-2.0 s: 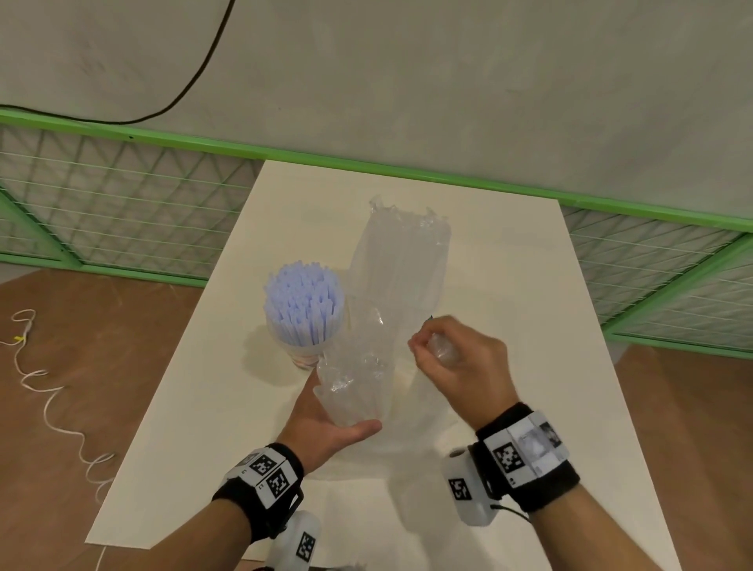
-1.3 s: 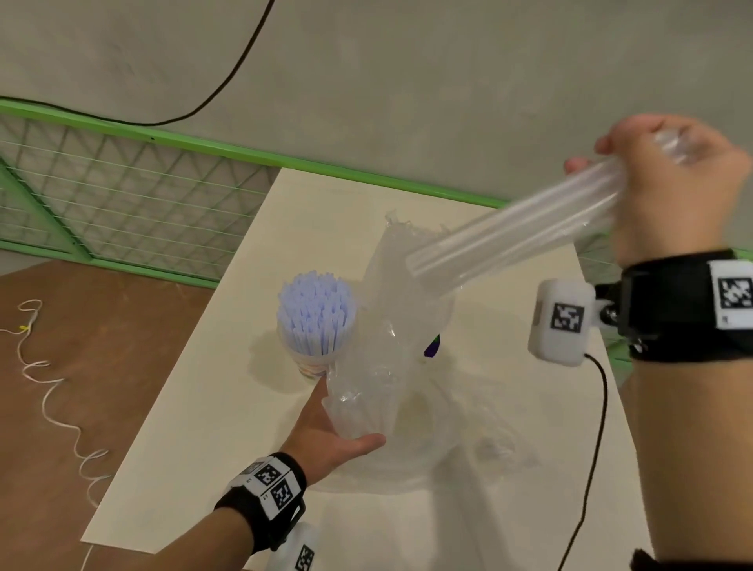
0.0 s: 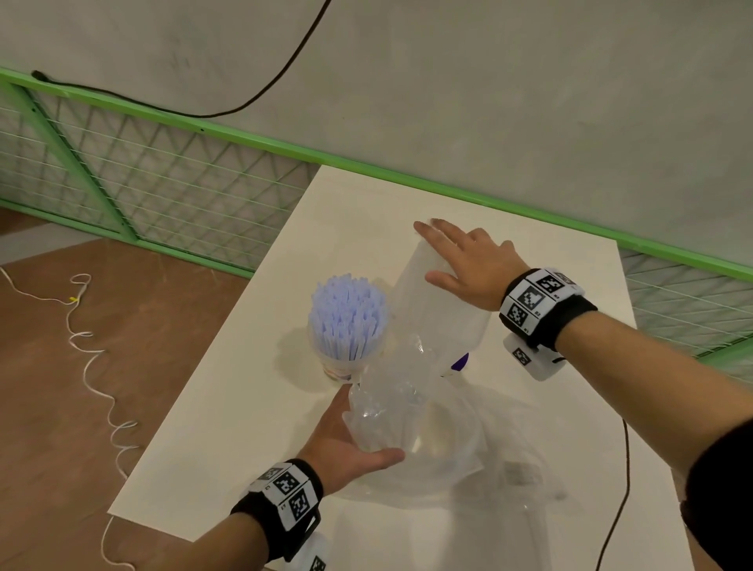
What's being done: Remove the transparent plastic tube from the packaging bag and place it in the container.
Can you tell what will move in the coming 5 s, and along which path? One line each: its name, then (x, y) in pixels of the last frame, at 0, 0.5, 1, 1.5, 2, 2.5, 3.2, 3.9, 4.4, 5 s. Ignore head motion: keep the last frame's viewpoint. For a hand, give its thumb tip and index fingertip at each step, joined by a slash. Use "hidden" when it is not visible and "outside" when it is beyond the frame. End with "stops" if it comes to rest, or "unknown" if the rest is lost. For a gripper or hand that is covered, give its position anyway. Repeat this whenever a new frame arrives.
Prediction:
bundle of clear plastic tubes: (391, 394) (391, 395) (383, 403) (375, 411) (371, 408) (373, 408) (374, 404) (371, 407) (367, 407) (370, 418)
handful of clear plastic tubes: hidden hidden hidden (429, 386) (441, 378) (454, 376) (520, 238) hidden hidden hidden
left hand: (402, 455)/(378, 397) (402, 456)/(379, 398) (397, 463)/(380, 406) (394, 465)/(380, 411) (396, 466)/(377, 412) (397, 464)/(380, 411) (395, 461)/(376, 408) (395, 459)/(373, 407) (393, 465)/(370, 412) (401, 472)/(377, 408)
right hand: (426, 273)/(419, 223) (428, 249)/(426, 217) (439, 385)/(421, 315) (409, 391)/(403, 367) (423, 369)/(418, 349) (434, 370)/(433, 350) (535, 158)/(541, 142) (434, 282)/(429, 238) (460, 368)/(416, 328) (396, 413)/(381, 377)

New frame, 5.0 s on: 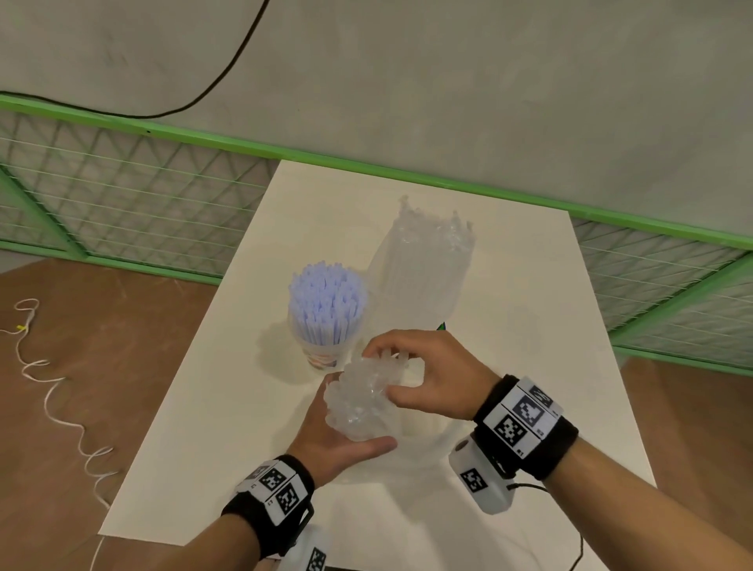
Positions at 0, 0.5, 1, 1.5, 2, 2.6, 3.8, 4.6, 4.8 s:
handful of clear plastic tubes: hidden (406, 376) (403, 372) (434, 352) (503, 203) hidden hidden hidden hidden
left hand: (395, 444)/(365, 389) (393, 441)/(367, 392) (395, 439)/(368, 385) (393, 438)/(370, 379) (395, 435)/(368, 374) (390, 433)/(365, 377) (390, 430)/(363, 374) (398, 438)/(365, 381) (397, 426)/(368, 381)
right hand: (385, 388)/(366, 356) (383, 381)/(381, 367) (381, 371)/(382, 359) (411, 345)/(412, 329) (547, 111)/(559, 96) (402, 237)/(393, 222) (389, 247)/(378, 218) (380, 415)/(373, 358) (385, 406)/(380, 369)

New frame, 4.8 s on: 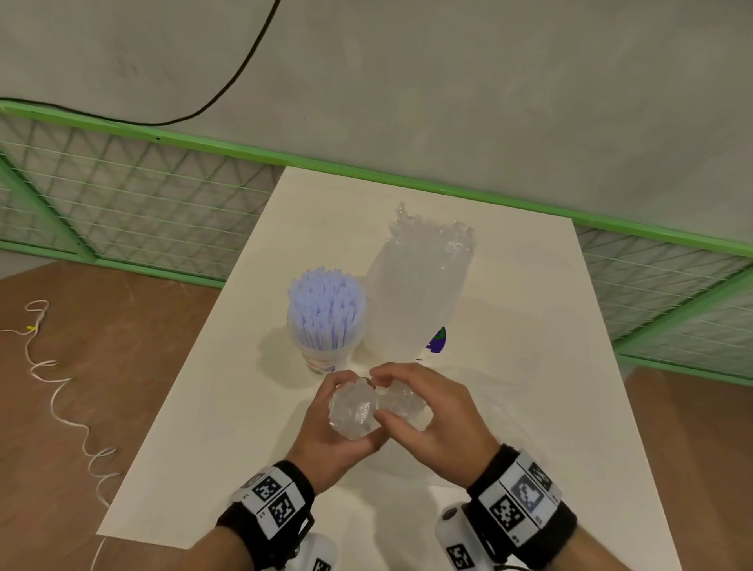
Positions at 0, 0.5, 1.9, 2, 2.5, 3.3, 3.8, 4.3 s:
handful of clear plastic tubes: (401, 400) (399, 388) (557, 237) (511, 226) hidden hidden hidden hidden
handful of clear plastic tubes: hidden hidden hidden hidden hidden hidden (418, 380) (447, 387)
left hand: (393, 432)/(365, 386) (381, 425)/(359, 384) (387, 424)/(366, 380) (385, 424)/(365, 382) (389, 421)/(364, 379) (395, 428)/(365, 377) (385, 410)/(367, 380) (390, 408)/(371, 380)
right hand: (380, 411)/(376, 374) (383, 398)/(383, 364) (603, 159)/(617, 153) (563, 143)/(577, 142) (420, 246)/(416, 223) (378, 410)/(359, 369) (392, 375)/(390, 362) (411, 382)/(424, 379)

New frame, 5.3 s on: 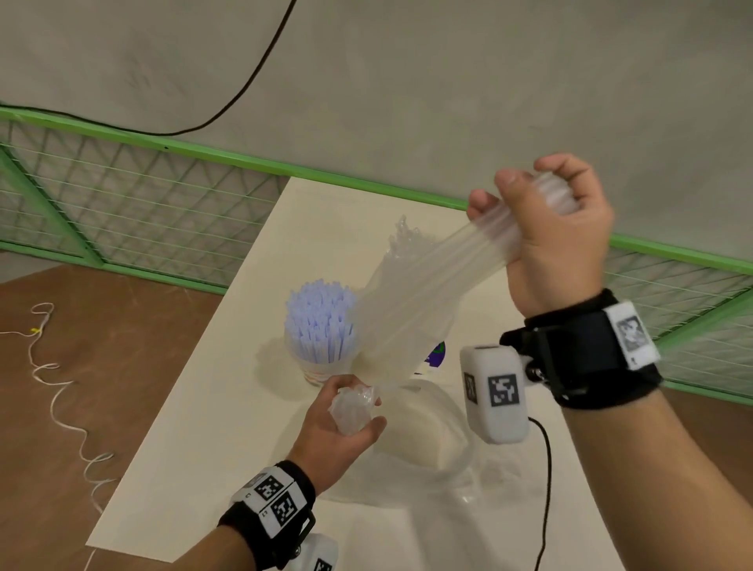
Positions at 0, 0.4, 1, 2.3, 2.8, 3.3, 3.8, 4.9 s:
bundle of clear plastic tubes: (353, 409) (356, 410) (356, 411) (356, 413) (373, 414) (425, 385) (529, 290) (552, 255)
handful of clear plastic tubes: (465, 259) (478, 233) hidden hidden hidden hidden hidden hidden
left hand: (383, 420)/(365, 392) (383, 422)/(367, 393) (383, 422)/(366, 396) (383, 425)/(365, 397) (401, 430)/(391, 397) (392, 453)/(398, 407) (370, 337)/(390, 321) (406, 301)/(427, 293)
right hand: (501, 181)/(538, 172) (486, 161)/(513, 146) (417, 280)/(415, 251) (396, 268)/(386, 270) (351, 442)/(339, 393) (390, 379)/(402, 374) (591, 215)/(598, 230) (612, 161)/(620, 177)

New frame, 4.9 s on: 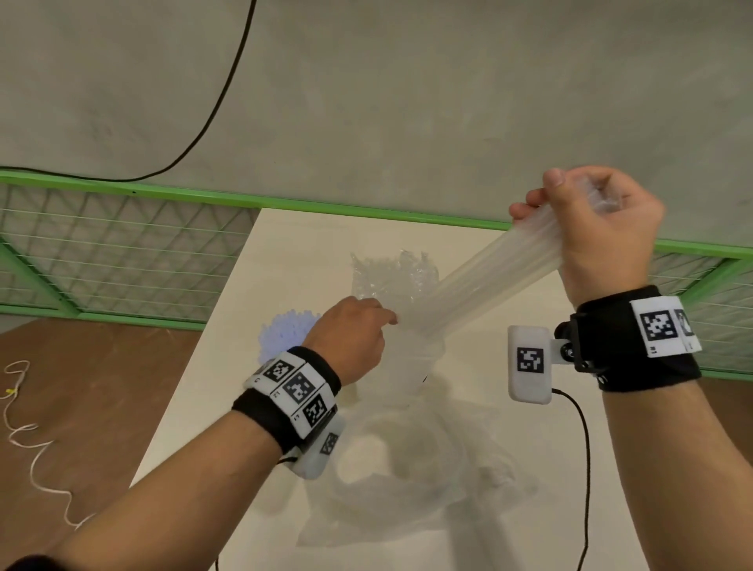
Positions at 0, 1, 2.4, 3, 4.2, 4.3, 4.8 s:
left hand: (377, 322)/(398, 312) (362, 332)/(368, 277) (381, 288)/(373, 247) (391, 282)/(384, 243) (385, 329)/(387, 289) (376, 324)/(376, 282) (369, 290)/(362, 266)
right hand: (546, 173)/(555, 187) (392, 319)/(378, 286) (398, 283)/(400, 249) (413, 277)/(405, 239) (405, 305)/(405, 271) (399, 292)/(399, 259) (399, 290)/(393, 257)

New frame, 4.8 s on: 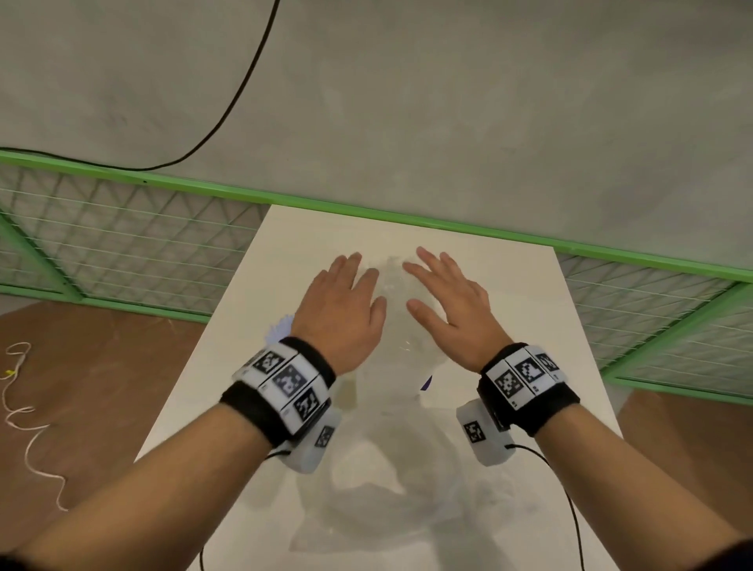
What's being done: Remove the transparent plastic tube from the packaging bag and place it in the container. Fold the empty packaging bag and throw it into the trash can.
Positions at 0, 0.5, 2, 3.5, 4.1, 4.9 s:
translucent plastic packaging bag: (392, 473) (392, 473) (501, 481) (511, 335) (444, 341) (451, 393)
left hand: (379, 296)/(371, 271) (391, 307)/(374, 271) (470, 418)/(466, 377) (417, 380)/(425, 293) (429, 404)/(425, 265) (423, 398)/(443, 401)
right hand: (409, 298)/(404, 264) (458, 338)/(458, 311) (582, 405)/(576, 389) (654, 384)/(678, 337) (489, 372)/(495, 315) (550, 353)/(536, 321)

